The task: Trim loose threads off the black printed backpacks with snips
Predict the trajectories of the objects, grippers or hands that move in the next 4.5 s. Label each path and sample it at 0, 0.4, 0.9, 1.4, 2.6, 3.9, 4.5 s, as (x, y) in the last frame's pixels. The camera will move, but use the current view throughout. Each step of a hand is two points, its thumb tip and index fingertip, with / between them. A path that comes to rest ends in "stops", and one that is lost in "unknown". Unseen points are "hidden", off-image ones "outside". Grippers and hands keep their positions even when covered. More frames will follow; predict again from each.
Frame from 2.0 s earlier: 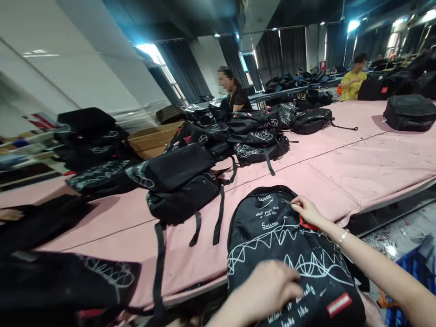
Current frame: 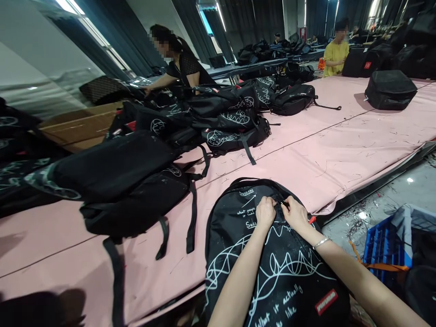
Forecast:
black backpack with white scribble print: (271, 263) (271, 264) (271, 263) (273, 261) (289, 311) outside outside
red-handled thread snips: (307, 216) (307, 216) (306, 214) (283, 184) (306, 195) (327, 248) (343, 249)
left hand: (274, 202)/(275, 203) (270, 200)/(272, 203) (267, 199)/(269, 202) (263, 196)/(267, 205) (280, 249)/(272, 232) (288, 286)/(280, 260) (290, 277)/(286, 261)
right hand: (285, 205)/(286, 202) (282, 210)/(283, 207) (281, 207)/(281, 205) (283, 190)/(282, 183) (282, 194)/(281, 196) (337, 255)/(322, 236) (347, 253)/(334, 243)

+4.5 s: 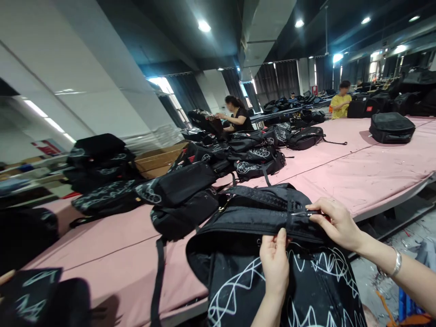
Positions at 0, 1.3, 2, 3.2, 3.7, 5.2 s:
black backpack with white scribble print: (279, 263) (285, 262) (279, 272) (277, 267) (276, 269) (288, 263)
red-handled thread snips: (312, 213) (299, 191) (271, 197) (280, 208) (279, 207) (338, 245)
left hand: (285, 230)/(284, 228) (277, 247)/(281, 248) (276, 255)/(282, 257) (274, 256)/(281, 257) (273, 256)/(279, 256) (280, 198)/(277, 206)
right hand: (313, 214)/(308, 212) (292, 202)/(286, 193) (263, 207)/(265, 207) (281, 206)/(282, 206) (279, 204)/(281, 206) (303, 255)/(306, 264)

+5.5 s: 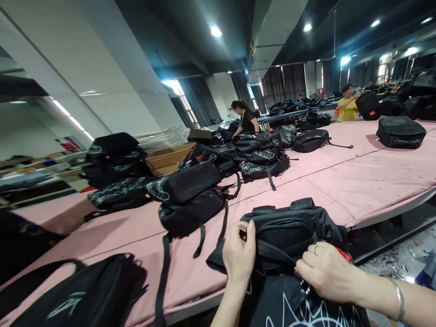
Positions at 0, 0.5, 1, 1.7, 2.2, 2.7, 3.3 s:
black backpack with white scribble print: (290, 277) (289, 283) (289, 289) (294, 281) (289, 260) (290, 263) (292, 255)
red-handled thread snips: (339, 256) (315, 266) (308, 292) (326, 230) (339, 243) (309, 216) (332, 215)
left hand: (250, 223)/(247, 224) (264, 249)/(271, 253) (264, 265)/(271, 271) (264, 221)/(264, 208) (246, 264)/(245, 260) (260, 216)/(260, 222) (252, 230)/(248, 227)
right hand: (307, 264)/(309, 275) (310, 261)/(300, 239) (303, 265)/(311, 277) (319, 229)/(317, 224) (335, 230)/(331, 231) (304, 213)/(307, 213) (323, 212)/(321, 210)

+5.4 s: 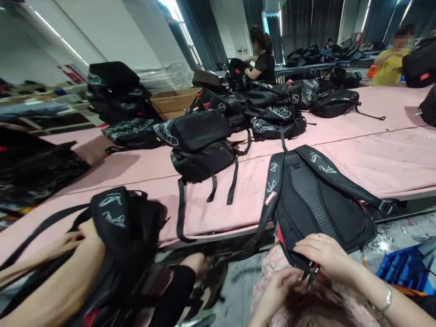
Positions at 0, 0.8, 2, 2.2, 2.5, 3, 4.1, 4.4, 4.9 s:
black backpack with white scribble print: (317, 202) (309, 207) (311, 204) (311, 204) (311, 204) (310, 205) (307, 210) stops
red-handled thread snips: (313, 272) (323, 247) (303, 241) (302, 241) (299, 241) (296, 240) (285, 221) (280, 229) (278, 231)
left hand: (298, 273)/(299, 273) (273, 254)/(268, 236) (287, 255)/(279, 237) (287, 255)/(279, 237) (288, 255)/(280, 237) (285, 255)/(279, 237) (262, 240)/(265, 232) stops
right hand: (308, 258)/(293, 254) (317, 253)/(314, 239) (306, 239)/(297, 234) (306, 238)/(297, 235) (303, 240)/(294, 236) (300, 240)/(293, 240) (287, 223)/(283, 219) (284, 229)/(278, 228) (283, 231)/(278, 232)

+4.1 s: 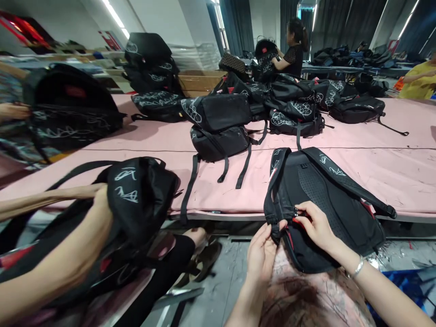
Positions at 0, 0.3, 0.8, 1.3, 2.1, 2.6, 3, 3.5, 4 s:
red-handled thread snips: (298, 213) (291, 219) (290, 221) (288, 220) (286, 239) (305, 233) (313, 240) (298, 245) (300, 232)
left hand: (273, 225)/(276, 219) (274, 227)/(277, 219) (276, 227)/(278, 220) (277, 228)/(278, 221) (276, 228)/(280, 223) (287, 224)/(288, 224) (285, 225)/(285, 223) (287, 228)/(285, 225) (287, 229)/(285, 221)
right hand: (299, 215)/(295, 210) (296, 221)/(289, 218) (295, 221)/(289, 222) (293, 220)/(288, 220) (285, 235)/(277, 239) (296, 221)/(298, 225) (304, 225)/(304, 236) (298, 238)/(287, 238) (300, 229)/(287, 227)

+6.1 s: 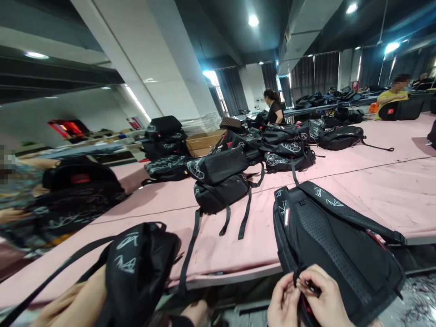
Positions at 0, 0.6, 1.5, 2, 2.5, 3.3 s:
black backpack with white scribble print: (330, 250) (329, 240) (329, 244) stops
red-handled thread snips: (312, 288) (325, 300) (298, 277) (325, 288) (318, 294) (334, 289)
right hand: (302, 285)/(300, 290) (309, 281)/(310, 281) (293, 278)/(296, 281) (324, 283)/(318, 271) (321, 297)/(311, 297) (333, 291)/(327, 288)

